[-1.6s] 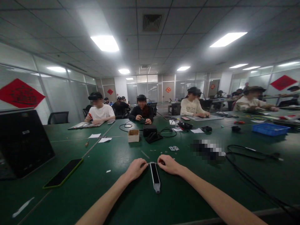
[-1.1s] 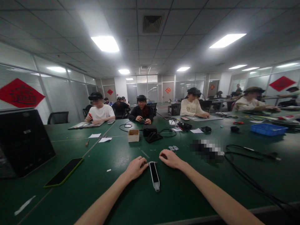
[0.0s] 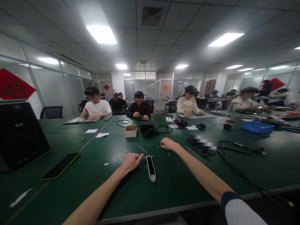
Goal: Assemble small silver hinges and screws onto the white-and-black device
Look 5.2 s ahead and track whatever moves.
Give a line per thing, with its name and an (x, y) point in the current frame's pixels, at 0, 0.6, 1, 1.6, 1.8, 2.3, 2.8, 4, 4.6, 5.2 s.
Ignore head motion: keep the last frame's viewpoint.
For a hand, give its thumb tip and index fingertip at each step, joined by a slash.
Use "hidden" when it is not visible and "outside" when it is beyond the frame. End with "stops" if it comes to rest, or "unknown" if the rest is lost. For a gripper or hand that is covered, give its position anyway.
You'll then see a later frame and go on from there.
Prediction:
left hand: (144, 154)/(138, 164) (143, 154)/(138, 164) (144, 156)/(141, 159) (146, 156)/(146, 156) (145, 156)/(146, 156) (145, 157)/(145, 156) (141, 160)/(141, 158) (144, 156)/(140, 157) (142, 155)/(135, 162) (143, 158)/(142, 158)
right hand: (163, 147)/(162, 147) (162, 146)/(162, 147) (151, 151)/(150, 153) (148, 154)/(147, 156) (147, 154)/(146, 156) (147, 155)/(146, 157) (156, 156)/(156, 156) (168, 145)/(167, 145) (172, 149)/(172, 150) (160, 153)/(158, 153)

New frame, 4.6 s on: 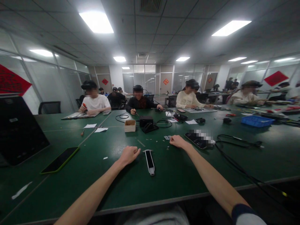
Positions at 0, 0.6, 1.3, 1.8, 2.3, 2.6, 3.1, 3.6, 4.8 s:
left hand: (140, 149)/(134, 156) (142, 152)/(141, 152) stops
right hand: (171, 143)/(171, 143) (158, 147)/(156, 147) (154, 151)/(151, 150) (153, 151)/(150, 150) stops

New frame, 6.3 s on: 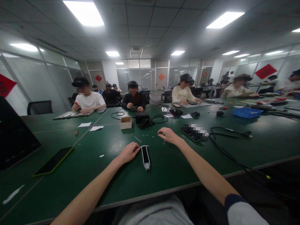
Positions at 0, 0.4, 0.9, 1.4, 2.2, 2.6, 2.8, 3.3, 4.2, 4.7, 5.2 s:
small silver hinge: (162, 133) (162, 133) (162, 133) (162, 133) (162, 134) (162, 135) (162, 134) (148, 137) (135, 149) stops
right hand: (159, 136)/(158, 136) (165, 142)/(164, 141) (164, 140)/(163, 140) (162, 135)/(163, 131) (165, 133)/(165, 134) (166, 133)/(166, 134) (165, 131)/(165, 133) (152, 136)/(151, 136) (148, 147)/(148, 148) (147, 147)/(147, 149) (167, 135)/(167, 134)

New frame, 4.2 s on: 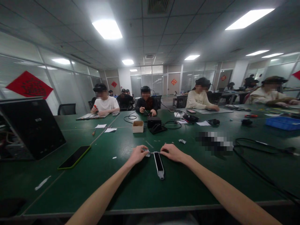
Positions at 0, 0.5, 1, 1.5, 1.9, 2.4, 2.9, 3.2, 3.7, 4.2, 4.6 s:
small silver hinge: (182, 141) (182, 141) (181, 140) (168, 143) (162, 152) stops
right hand: (161, 152)/(160, 154) (160, 153)/(160, 154) (181, 141)/(181, 140) (170, 146)/(171, 146) (161, 154)/(161, 152) (159, 155)/(160, 151) (185, 138)/(191, 137) (187, 137)/(193, 136) (187, 138)/(194, 136) (191, 137)/(200, 136) (191, 137)/(200, 136)

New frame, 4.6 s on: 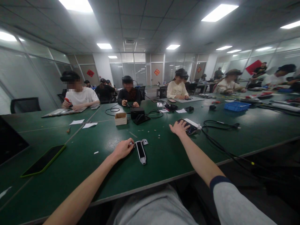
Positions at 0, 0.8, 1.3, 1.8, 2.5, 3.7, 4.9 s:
right hand: (170, 124)/(178, 123) (160, 127)/(162, 124) (157, 130)/(155, 129) (148, 139)/(147, 139) (153, 131)/(152, 130) (146, 140)/(144, 141) (146, 142)/(144, 142)

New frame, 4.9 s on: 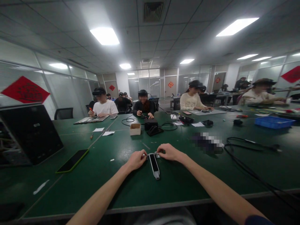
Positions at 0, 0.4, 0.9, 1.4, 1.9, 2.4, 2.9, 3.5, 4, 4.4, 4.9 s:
right hand: (159, 155)/(157, 155) (161, 161)/(160, 161) (158, 153)/(157, 154) (157, 153)/(155, 154) (157, 153)/(156, 154) (158, 153)/(156, 153) (158, 153)/(156, 153) (157, 153)/(155, 152) stops

